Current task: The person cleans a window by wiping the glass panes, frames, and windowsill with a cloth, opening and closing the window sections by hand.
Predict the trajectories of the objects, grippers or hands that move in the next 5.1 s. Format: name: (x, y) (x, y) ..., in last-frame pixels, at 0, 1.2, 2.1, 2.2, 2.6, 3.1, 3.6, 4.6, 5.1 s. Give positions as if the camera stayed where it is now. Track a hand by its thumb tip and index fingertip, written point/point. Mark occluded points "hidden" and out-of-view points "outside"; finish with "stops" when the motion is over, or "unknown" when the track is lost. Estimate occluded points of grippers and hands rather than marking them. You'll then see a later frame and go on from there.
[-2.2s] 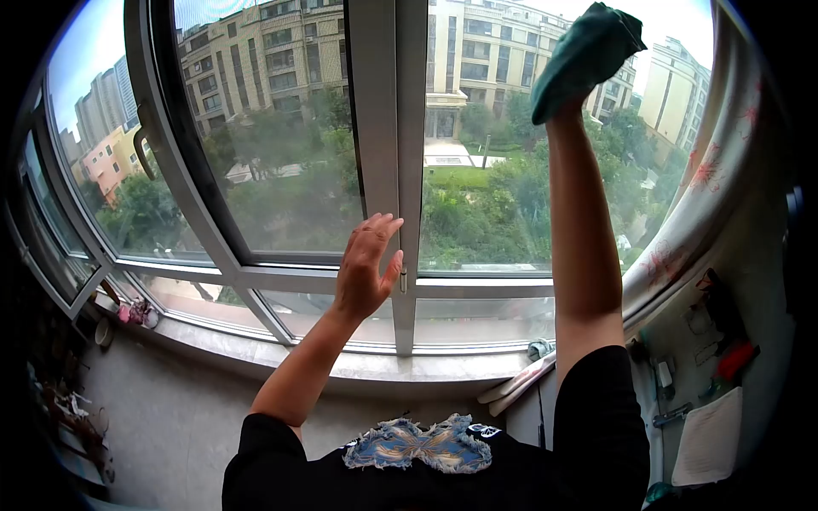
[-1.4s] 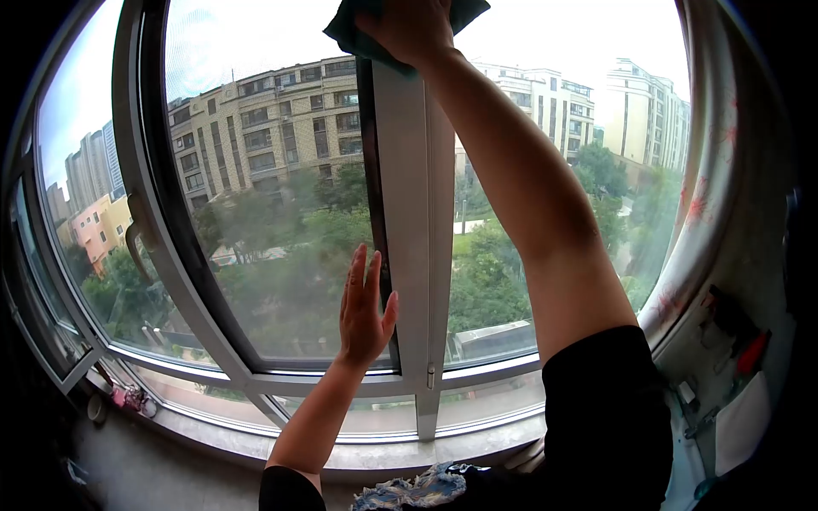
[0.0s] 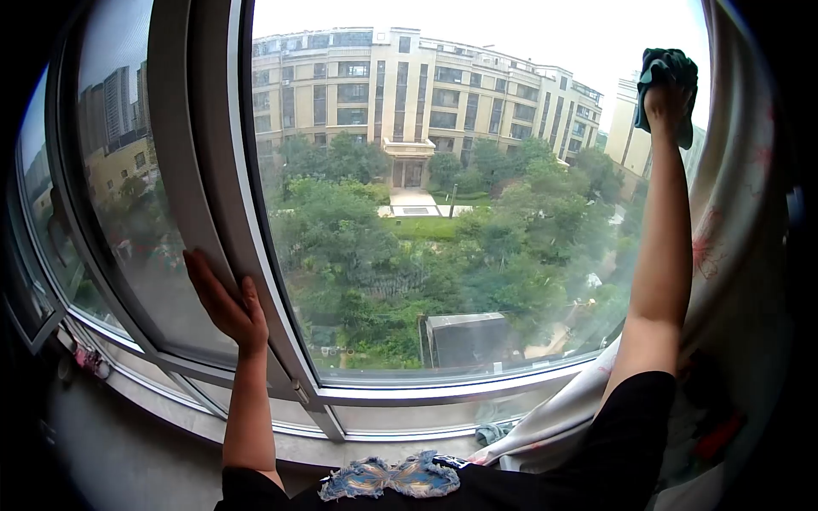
green cleaning cloth: (667, 87) (530, 103) (596, 204) (537, 181) (310, 90) (595, 219) (617, 298) (497, 251) (620, 321)
left hand: (253, 277)/(205, 253) (247, 281)/(212, 257) (253, 285)/(217, 261) (253, 284)/(216, 262) (251, 286)/(220, 261) (252, 284)/(228, 264) stops
right hand: (635, 53)/(661, 37) (546, 87)/(571, 41) (557, 187)/(583, 171) (473, 160)/(509, 132) (277, 81)/(288, 33) (627, 183)/(647, 166) (616, 297)/(618, 293) (459, 267)/(480, 233) (624, 318)/(628, 310)

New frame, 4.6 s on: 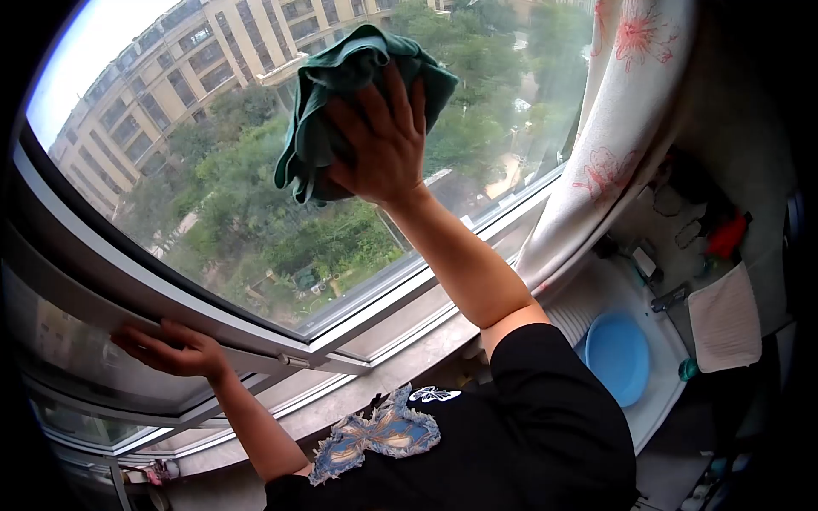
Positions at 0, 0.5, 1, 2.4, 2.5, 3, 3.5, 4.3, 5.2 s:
green cleaning cloth: (358, 109) (566, 129) (496, 211) (201, 305) (78, 266) hidden hidden outside hidden
left hand: (159, 322)/(123, 326) (160, 318)/(127, 318) (170, 320)/(133, 321) (147, 390)/(121, 360) (149, 407)/(123, 381) (154, 372)/(125, 354) (161, 315)/(122, 301) (156, 324)/(121, 314) (160, 321)/(128, 305)
right hand: (322, 153)/(326, 101) (569, 125)/(569, 115) (488, 207)/(495, 202) (203, 334)/(185, 310) (92, 292)/(61, 263) unknown

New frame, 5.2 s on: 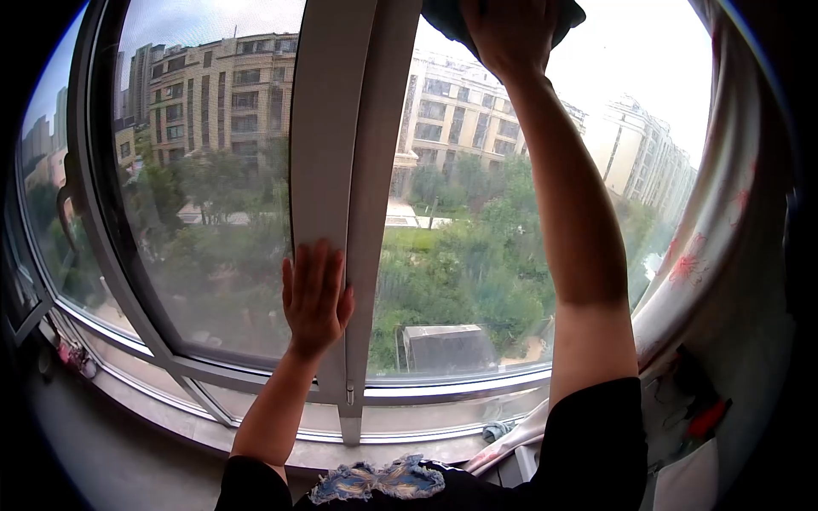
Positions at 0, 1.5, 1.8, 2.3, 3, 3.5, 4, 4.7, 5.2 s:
green cleaning cloth: (501, 18) (658, 201) (660, 193) (452, 130) (489, 177) (491, 186) (587, 159) (636, 150) (641, 244)
left hand: (347, 287)/(336, 252) (349, 285)/(333, 252) (347, 287)/(332, 253) (347, 289)/(335, 258) (489, 198)/(520, 139) (463, 195)/(488, 147) (387, 269)/(394, 228) (382, 267)/(378, 228) (389, 273)/(381, 230)
right hand: outside (651, 183)/(671, 188) (646, 167)/(673, 171) (400, 197)/(408, 130) (500, 282)/(482, 271) (484, 170)/(531, 156) (574, 132)/(600, 106) (620, 132)/(637, 106) (646, 219)/(663, 218)

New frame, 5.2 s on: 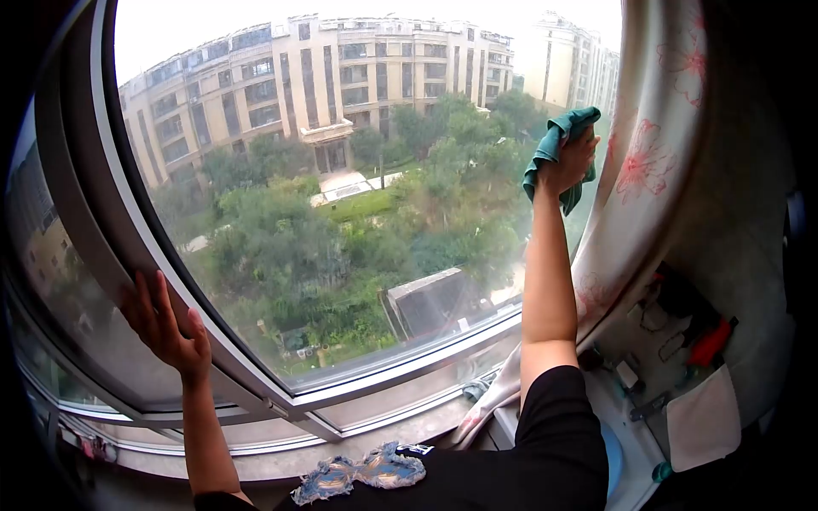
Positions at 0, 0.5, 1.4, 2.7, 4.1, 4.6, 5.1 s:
green cleaning cloth: (561, 153) (200, 147) (473, 241) (487, 315) (203, 342) (76, 220) (94, 45)
left hand: (186, 310)/(159, 273) (160, 318)/(142, 285) (184, 323)/(162, 291) (190, 330)/(172, 297) (208, 486)/(205, 475) (187, 496)/(185, 490) (141, 479)/(141, 476)
right hand: (557, 119)/(585, 112) (141, 186)/(129, 123) (468, 223)/(512, 212) (501, 311)/(492, 311) (195, 350)/(170, 321) (66, 196)/(33, 164) unknown

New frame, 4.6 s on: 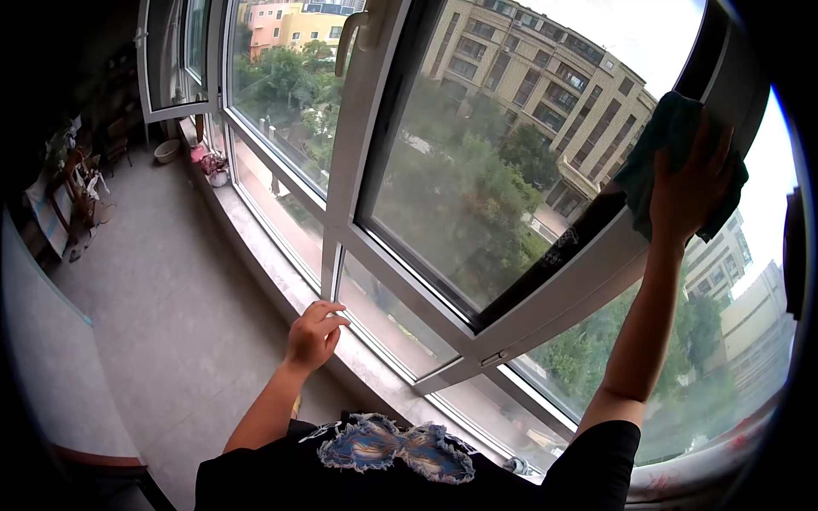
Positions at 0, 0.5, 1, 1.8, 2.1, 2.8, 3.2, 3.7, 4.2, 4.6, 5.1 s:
green cleaning cloth: (681, 166) (739, 107) (645, 220) hidden hidden hidden hidden outside outside outside outside
left hand: (336, 327)/(347, 325) (282, 254)/(290, 254) (313, 203)/(326, 191) (379, 116)/(399, 100) (381, 102)/(395, 83) (379, 106)/(392, 96) (385, 117)/(397, 108) (381, 114)/(394, 104) (342, 124)/(358, 110) (341, 130)/(358, 113) (379, 139)/(397, 120)

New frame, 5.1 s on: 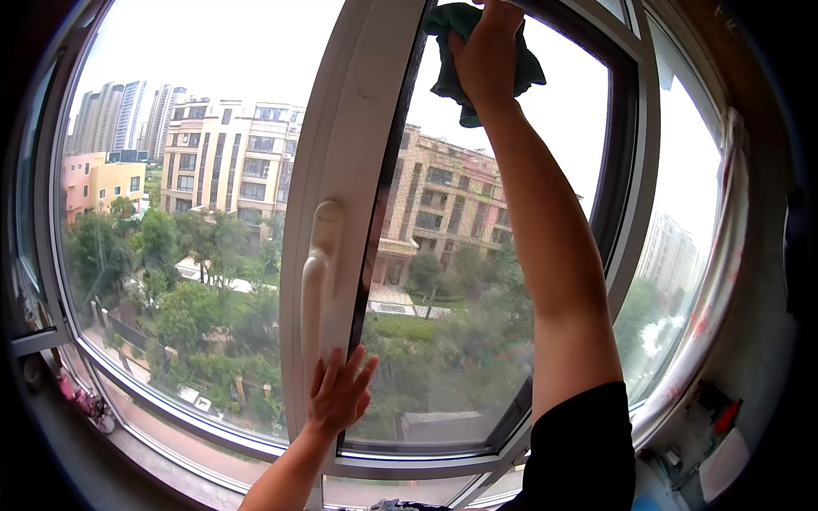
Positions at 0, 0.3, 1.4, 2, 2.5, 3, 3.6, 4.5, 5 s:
green cleaning cloth: (483, 61) (481, 45) (579, 248) (507, 416) (472, 472) (360, 467) (355, 420) (391, 473) (481, 469)
left hand: (359, 388)/(370, 362) (359, 389)/(368, 365) (328, 393)/(341, 370) (321, 385)/(344, 367) (325, 389)/(342, 371) (278, 471)/(290, 458) (244, 498)/(245, 483) outside outside/(285, 510)
right hand: (461, 25)/(466, 4) (428, 9)/outside (590, 209)/(618, 187) (496, 426)/(515, 405) (466, 481)/(472, 464) (365, 485)/(360, 466) (364, 432)/(355, 413) (393, 486)/(382, 480) (480, 478)/(474, 478)

